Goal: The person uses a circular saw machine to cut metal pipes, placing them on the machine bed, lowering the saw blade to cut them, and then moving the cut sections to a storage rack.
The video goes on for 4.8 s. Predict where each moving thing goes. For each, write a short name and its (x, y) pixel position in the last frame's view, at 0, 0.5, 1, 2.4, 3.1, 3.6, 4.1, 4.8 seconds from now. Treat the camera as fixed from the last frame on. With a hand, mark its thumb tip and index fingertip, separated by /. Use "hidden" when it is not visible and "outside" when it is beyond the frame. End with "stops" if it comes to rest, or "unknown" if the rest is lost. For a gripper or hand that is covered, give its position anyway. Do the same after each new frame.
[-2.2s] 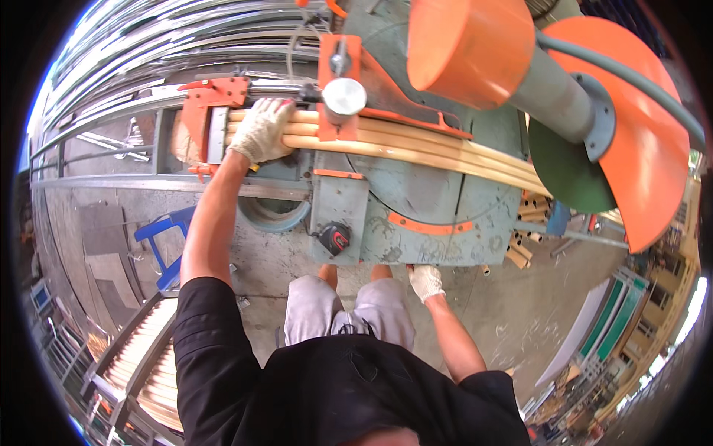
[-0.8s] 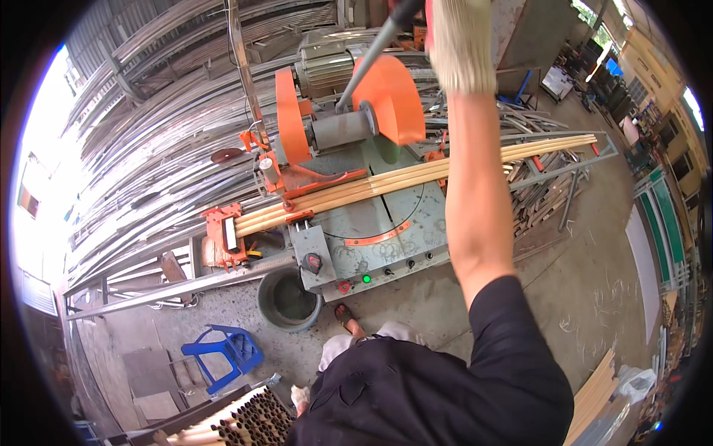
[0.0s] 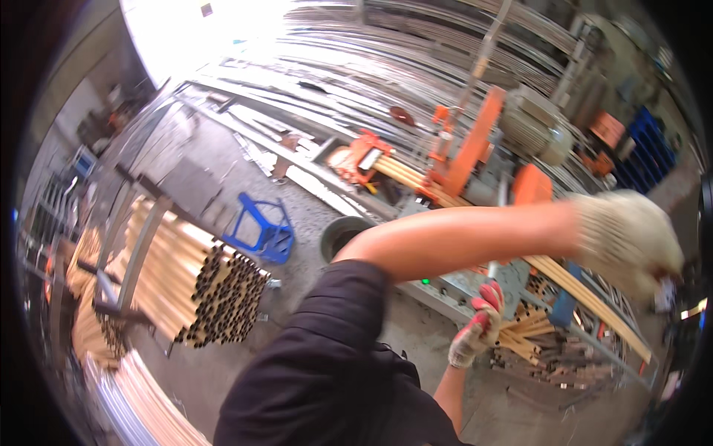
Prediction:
orange circular saw head with lever: (507, 184) (509, 208) (505, 206) (497, 199) (501, 204) (526, 171) (537, 158) (537, 158)
bunch of short tan pipe sections: hidden hidden hidden hidden hidden (443, 192) (444, 206) (443, 208)
left hand: (643, 297)/(643, 280) (508, 420)/(520, 402) (502, 350)/(501, 333) (488, 355)/(482, 341) (490, 348)/(498, 345) (405, 212)/(408, 198) (403, 189)/(418, 177) (401, 194)/(410, 182)
right hand: (486, 318)/(484, 305) (472, 322)/(484, 306) (450, 332)/(470, 316) (422, 327)/(434, 319) (428, 340)/(443, 328) (626, 133)/(631, 133) unknown

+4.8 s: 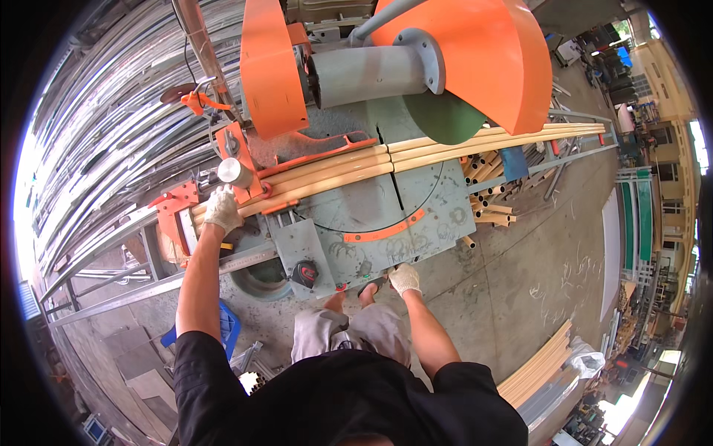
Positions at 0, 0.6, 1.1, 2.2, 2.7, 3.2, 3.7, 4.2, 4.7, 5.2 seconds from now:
bundle of long tan pipes: (490, 140) (490, 140) (490, 140) (490, 140) (490, 140) (490, 140) (490, 140) (478, 139) (418, 154) (369, 167)
bunch of short tan pipe sections: (295, 184) (296, 231) (284, 376) outside outside outside hidden hidden hidden hidden
left hand: (242, 217)/(236, 193) (245, 272)/(241, 258) (303, 412)/(292, 411) (404, 445)/outside outside outside outside (315, 405)/(290, 410) (306, 339)/(274, 331) (269, 284)/(242, 259)
right hand: (388, 269)/(393, 273) (424, 299)/(427, 301) (425, 272)/(425, 272) (406, 280)/(408, 278) (386, 281)/(386, 272) (380, 293)/(381, 284) (435, 229)/(431, 223) (428, 150)/(423, 143) (330, 183)/(319, 161) (275, 205)/(264, 178)

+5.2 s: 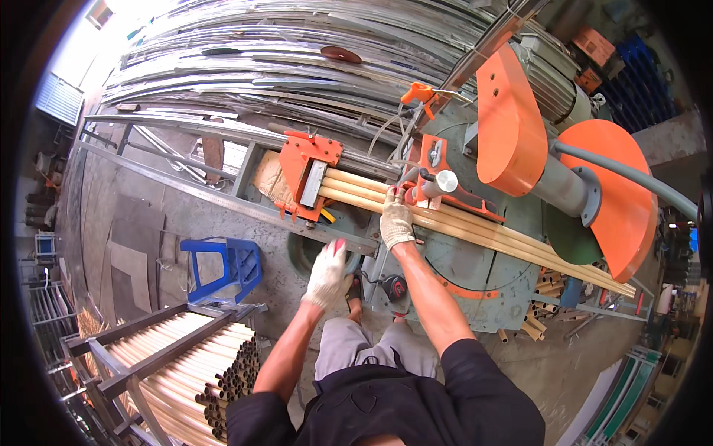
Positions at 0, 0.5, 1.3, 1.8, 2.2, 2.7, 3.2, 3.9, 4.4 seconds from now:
orange circular saw head with lever: (577, 187) (577, 187) (577, 187) (577, 187) (574, 203) (528, 219) (522, 215) (526, 225) (520, 232)
bundle of long tan pipes: (474, 231) (484, 227) (477, 225) (484, 232) (570, 275) stops
left hand: (347, 275)/(340, 239) (357, 200)/(373, 178) (356, 200)/(367, 182) (357, 196)/(367, 172) (339, 277)/(330, 244) outside/(529, 433) (492, 441)/(497, 432) (483, 440)/(488, 428) (475, 437)/(481, 426)
right hand: (386, 213)/(392, 185) (422, 332)/(422, 332) (443, 329)/(444, 326) unknown

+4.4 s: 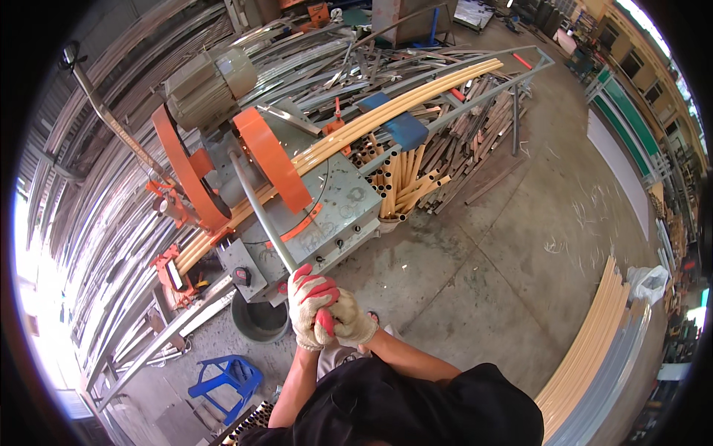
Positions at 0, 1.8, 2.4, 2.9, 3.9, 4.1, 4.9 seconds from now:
orange circular saw head with lever: (245, 167) (197, 127) (212, 121) stops
bunch of short tan pipe sections: hidden (230, 226) (245, 227) (247, 231) (243, 347) (243, 345) outside
left hand: (335, 310)/(335, 296) (214, 266)/(202, 246) (216, 262)/(209, 240) (216, 260)/(214, 251) (255, 371)/(250, 371) (249, 347)/(248, 349) outside
right hand: (320, 326)/(315, 315) (131, 5)/(139, 5) (332, 268)/(342, 269) (337, 279)/(351, 279) (381, 280)/(387, 277) (403, 282)/(409, 278) (338, 299)/(337, 294)

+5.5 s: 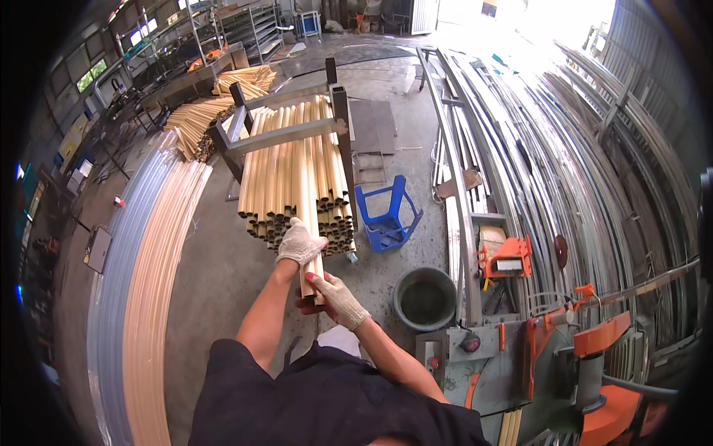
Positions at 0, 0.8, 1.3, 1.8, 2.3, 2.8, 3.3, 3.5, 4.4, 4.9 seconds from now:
bundle of long tan pipes: (510, 428) (510, 428) (510, 428) (510, 428) (510, 428) (510, 428) (510, 428) (510, 428) outside (502, 409)
bunch of short tan pipe sections: (306, 217) (314, 162) (309, 167) (321, 159) (323, 156) (320, 163) hidden hidden hidden hidden
single short tan pipe: hidden (325, 186) (331, 191) (347, 189) (335, 151) (333, 153) hidden hidden hidden hidden
left hand: (321, 242)/(296, 228) (322, 178)/(305, 169) (316, 168)/(306, 174) (327, 156)/(318, 159) (334, 154)/(324, 154) (320, 167)/(313, 154) (318, 163)/(317, 152) (299, 147)/(298, 137) (380, 335)/(386, 321) (484, 311)/(484, 305)
right hand: (311, 276)/(306, 279) (331, 220)/(331, 227) (353, 252)/(349, 258) (362, 251)/(361, 252) (341, 180)/(350, 176) (330, 197)/(336, 177) (365, 254)/(380, 238) (409, 350)/(413, 349) (497, 418)/(507, 412) (501, 348)/(510, 345)

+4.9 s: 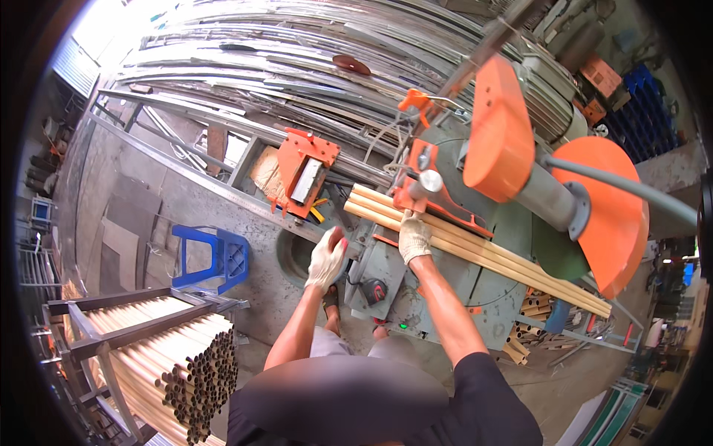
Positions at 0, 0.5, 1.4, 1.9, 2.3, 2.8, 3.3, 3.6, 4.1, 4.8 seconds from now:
orange circular saw head with lever: (566, 203) (566, 203) (566, 203) (566, 203) (562, 194) (551, 321) (536, 305) (541, 312) (535, 307) (527, 290)
bundle of long tan pipes: (479, 250) (448, 238) (442, 240) (460, 249) (495, 232) stops
left hand: (347, 241)/(341, 230) (364, 192)/(362, 192) (344, 181)/(344, 182) (340, 181)/(339, 181) (302, 218)/(311, 218) (357, 328)/(363, 313) outside outside outside outside/(448, 445)
right hand: (409, 224)/(411, 209) (387, 234)/(395, 207) (420, 344)/(425, 346) (471, 336)/(468, 336) unknown

